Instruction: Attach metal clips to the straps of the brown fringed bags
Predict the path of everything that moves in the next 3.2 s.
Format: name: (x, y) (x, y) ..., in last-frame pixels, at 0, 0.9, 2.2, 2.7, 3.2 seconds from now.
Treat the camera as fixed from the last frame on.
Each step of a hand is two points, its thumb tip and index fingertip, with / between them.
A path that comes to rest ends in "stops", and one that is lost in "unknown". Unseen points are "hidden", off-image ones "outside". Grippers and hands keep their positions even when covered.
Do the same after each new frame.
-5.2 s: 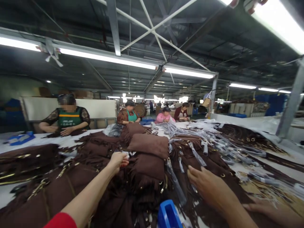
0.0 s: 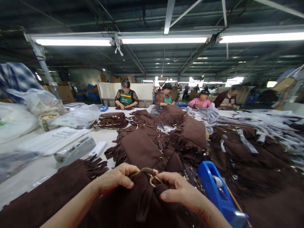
brown fringed bag: (133, 206) (143, 214) hidden hidden (145, 222)
brown strap with metal clip: (159, 187) (169, 197) hidden hidden (171, 208)
left hand: (131, 189)/(143, 181) (155, 200)/(157, 199) unknown
right hand: (163, 196)/(152, 186) (171, 198)/(168, 200) unknown

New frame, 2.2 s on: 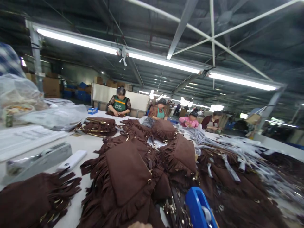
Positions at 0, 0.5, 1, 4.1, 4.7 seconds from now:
brown fringed bag: hidden hidden outside (135, 181) (136, 179)

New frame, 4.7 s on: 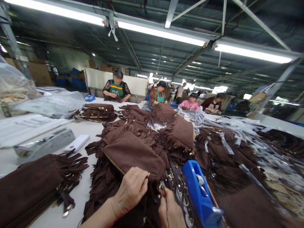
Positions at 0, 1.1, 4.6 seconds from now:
brown fringed bag: (134, 155) (132, 161) (55, 173)
brown strap with metal clip: (162, 191) (149, 183) (67, 168)
left hand: (146, 177)/(149, 178) (144, 185)/(146, 189) (123, 160)/(128, 150)
right hand: (164, 195)/(159, 191) (153, 184)/(149, 184) unknown

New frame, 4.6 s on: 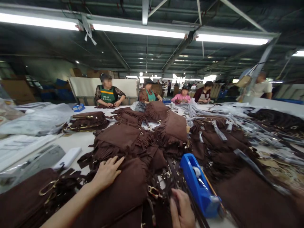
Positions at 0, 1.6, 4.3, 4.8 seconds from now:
brown fringed bag: (119, 193) (112, 190) (118, 177) (118, 179)
left hand: (116, 168)/(121, 156) (149, 185)/(152, 192) unknown

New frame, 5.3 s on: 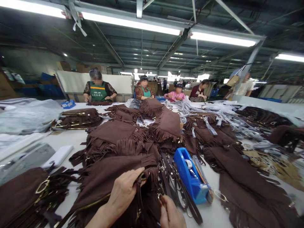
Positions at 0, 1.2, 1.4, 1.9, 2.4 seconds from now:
brown strap with metal clip: (162, 201) (149, 184) (146, 185) (147, 182) (154, 181)
left hand: (144, 179)/(143, 168) (144, 179)/(147, 174) (142, 177)/(144, 173) (142, 181)/(145, 173) (146, 179)/(148, 178)
right hand: (164, 203)/(158, 195) (150, 186)/(145, 187) (147, 188)/(142, 188) (149, 183)/(143, 183) (157, 182)/(153, 179)

